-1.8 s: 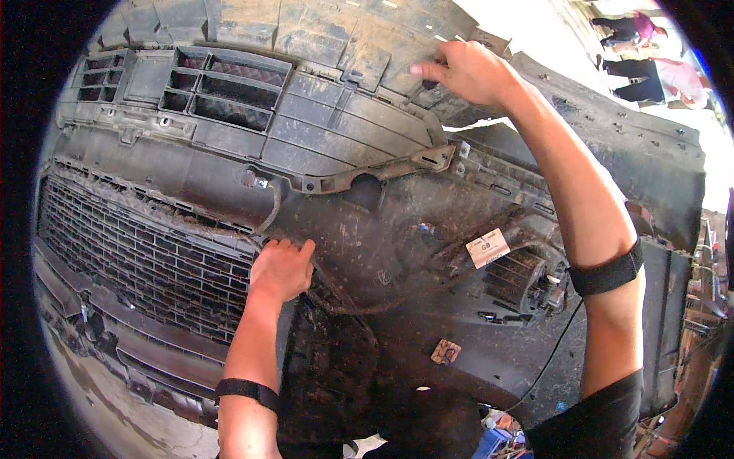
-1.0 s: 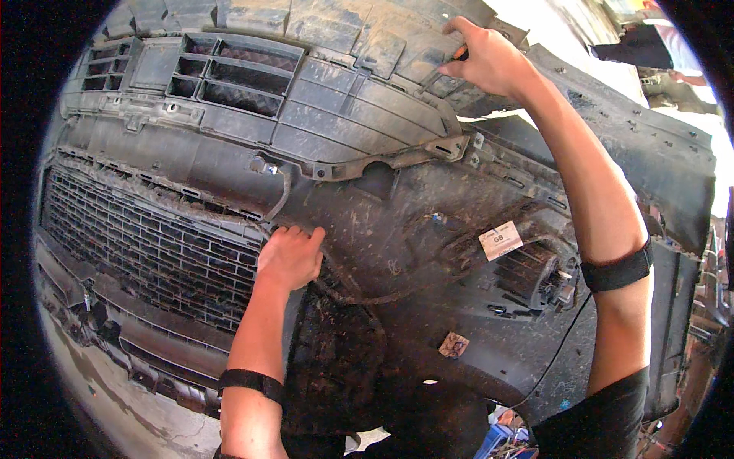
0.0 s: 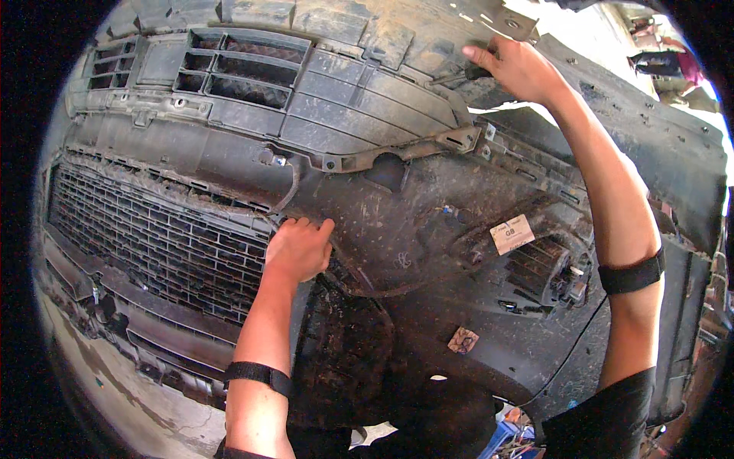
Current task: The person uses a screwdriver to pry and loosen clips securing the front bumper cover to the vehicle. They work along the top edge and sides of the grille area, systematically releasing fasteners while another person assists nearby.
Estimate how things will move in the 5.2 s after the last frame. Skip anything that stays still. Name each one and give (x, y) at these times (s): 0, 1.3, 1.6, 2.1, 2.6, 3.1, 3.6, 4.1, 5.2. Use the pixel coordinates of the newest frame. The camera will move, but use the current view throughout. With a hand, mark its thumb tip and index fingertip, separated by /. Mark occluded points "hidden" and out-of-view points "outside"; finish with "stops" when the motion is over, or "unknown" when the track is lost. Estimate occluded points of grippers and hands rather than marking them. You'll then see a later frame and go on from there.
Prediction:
black and orange screwdriver: (473, 72) (464, 62) (461, 60) (464, 78) (473, 97) (441, 82) (442, 81) (350, 193) (376, 37)
left hand: (325, 246)/(321, 230) (331, 241)/(327, 227) (330, 244)/(326, 228) (330, 248)/(326, 233) (330, 247)/(326, 233) (331, 247)/(329, 233) (335, 247)/(328, 230) (335, 232)/(315, 220) (338, 235)/(323, 232)
right hand: (478, 61)/(489, 54) (461, 46)/(470, 41) (472, 52)/(473, 42) (486, 79)/(478, 72) (474, 105)/(485, 106) (430, 84)/(446, 90) (431, 81)/(437, 80) (324, 213)/(335, 213) (382, 43)/(377, 34)

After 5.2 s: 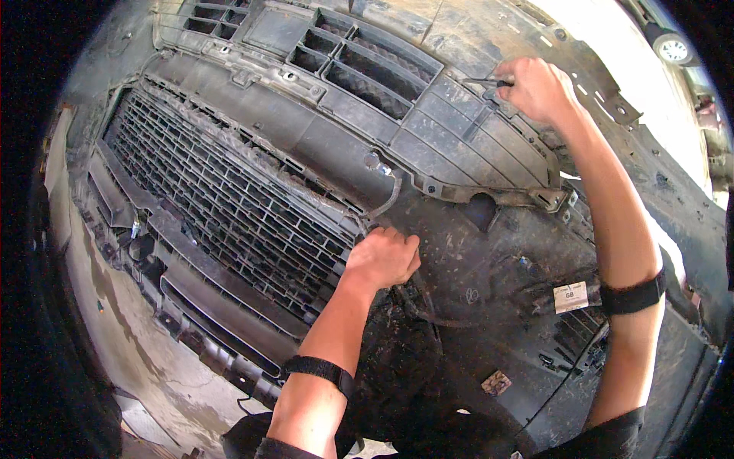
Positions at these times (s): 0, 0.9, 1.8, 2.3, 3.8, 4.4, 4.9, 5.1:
black and orange screwdriver: (502, 83) (476, 56) (465, 47) (465, 46) (464, 44) (471, 50) hidden hidden
right hand: (507, 91)/(503, 79) (474, 44)/(488, 43) (463, 37)/(463, 36) (465, 36)/(469, 35) (463, 33)/(472, 35) (480, 33)/(481, 32) (465, 29)/(472, 35) (462, 39)/(459, 32)

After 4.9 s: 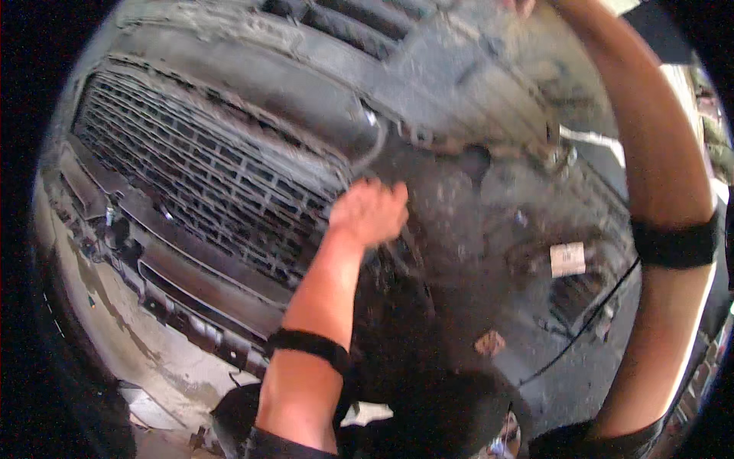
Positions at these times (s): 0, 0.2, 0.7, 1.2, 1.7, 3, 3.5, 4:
black and orange screwdriver: hidden hidden hidden hidden outside hidden (466, 85) (468, 63)
right hand: outside outside outside outside outside (453, 29)/(458, 29) (443, 19)/(459, 28) (450, 16)/(461, 26)

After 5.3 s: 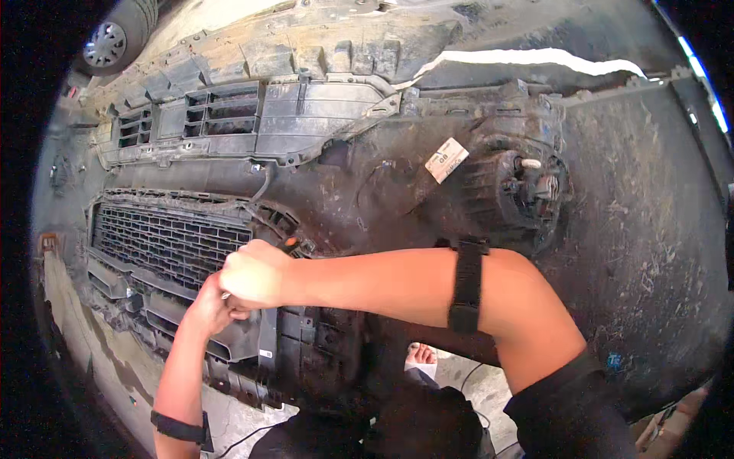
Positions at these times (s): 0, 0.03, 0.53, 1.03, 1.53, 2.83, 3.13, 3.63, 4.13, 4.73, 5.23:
black and orange screwdriver: (280, 248) (276, 252) (323, 192) (442, 152) (424, 105) hidden hidden (397, 76) (394, 81) hidden hidden
left hand: (238, 265)/(246, 275) (231, 271)/(238, 282) (246, 317)/(245, 331) (255, 313)/(252, 321) (254, 319)/(244, 330) (254, 324)/(243, 336) (254, 323)/(243, 335) (255, 321)/(244, 333) (255, 319)/(244, 331) (262, 327)/(266, 322) (264, 319)/(257, 325)
right hand: (250, 304)/(252, 287) (244, 311)/(245, 293) (296, 224)/(300, 219) (403, 124)/(416, 124) (382, 89)/(404, 94) (373, 106)/(398, 93) (374, 102)/(398, 89) (385, 78)/(393, 77) (372, 94)/(389, 78) (379, 95)/(396, 81) (381, 101)/(403, 86)

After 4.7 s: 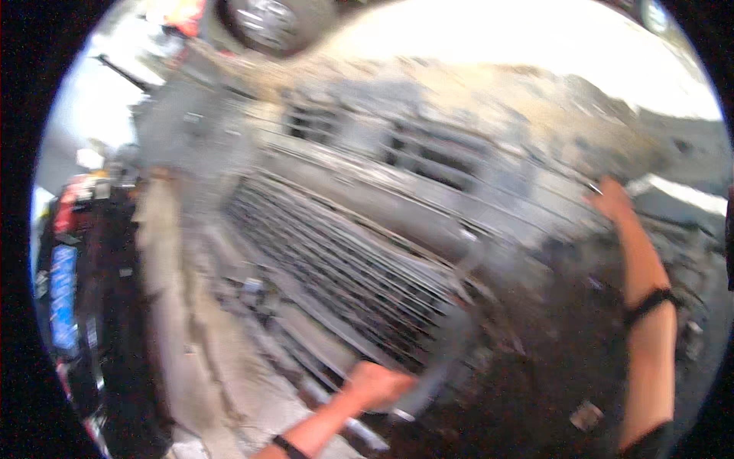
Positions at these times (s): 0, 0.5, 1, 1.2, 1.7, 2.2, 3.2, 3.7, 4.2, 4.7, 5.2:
black and orange screwdriver: hidden hidden (626, 214) (616, 201) (589, 207) (604, 223) hidden hidden (482, 260) (481, 268) (471, 225)
black front bumper cover with grille: (486, 252) (480, 250) (481, 249) (483, 251) (481, 250) (482, 248) (482, 246) (483, 251) (483, 253) (483, 247) (458, 245)
left hand: (405, 386)/(409, 381) (413, 380)/(399, 381) (416, 381)/(401, 380) (416, 380)/(397, 382) (415, 380)/(400, 381) (417, 379)/(402, 378) (416, 379)/(412, 376) (412, 381)/(393, 384) (403, 383)/(383, 384) (357, 278)/(343, 286) (354, 246)/(349, 249)
right hand: (585, 197)/(599, 185) (583, 202)/(603, 191) (586, 201)/(604, 187) (578, 188)/(590, 172) (547, 204)/(548, 162) (560, 210)/(566, 170) (563, 213)/(571, 173) (486, 215)/(495, 220) (472, 267)/(473, 258) (478, 279)/(490, 273) (462, 227)/(476, 219)

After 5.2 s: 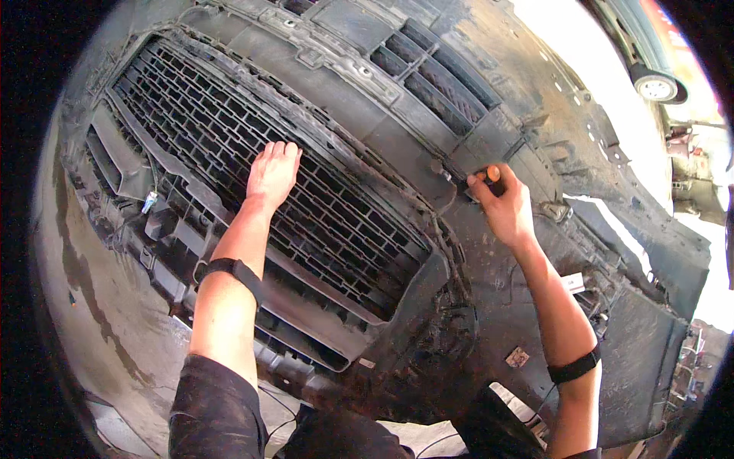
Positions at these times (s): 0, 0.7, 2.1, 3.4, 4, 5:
black and orange screwdriver: (479, 179) (435, 69) (425, 73) (429, 75) (431, 74) (415, 60)
left hand: (299, 151)/(289, 153) (281, 131)/(274, 138) stops
right hand: (472, 178)/(483, 174) (437, 59)/(451, 67) (435, 58)/(440, 68) (438, 55)/(449, 69) (433, 79)/(431, 74) (408, 55)/(421, 61)

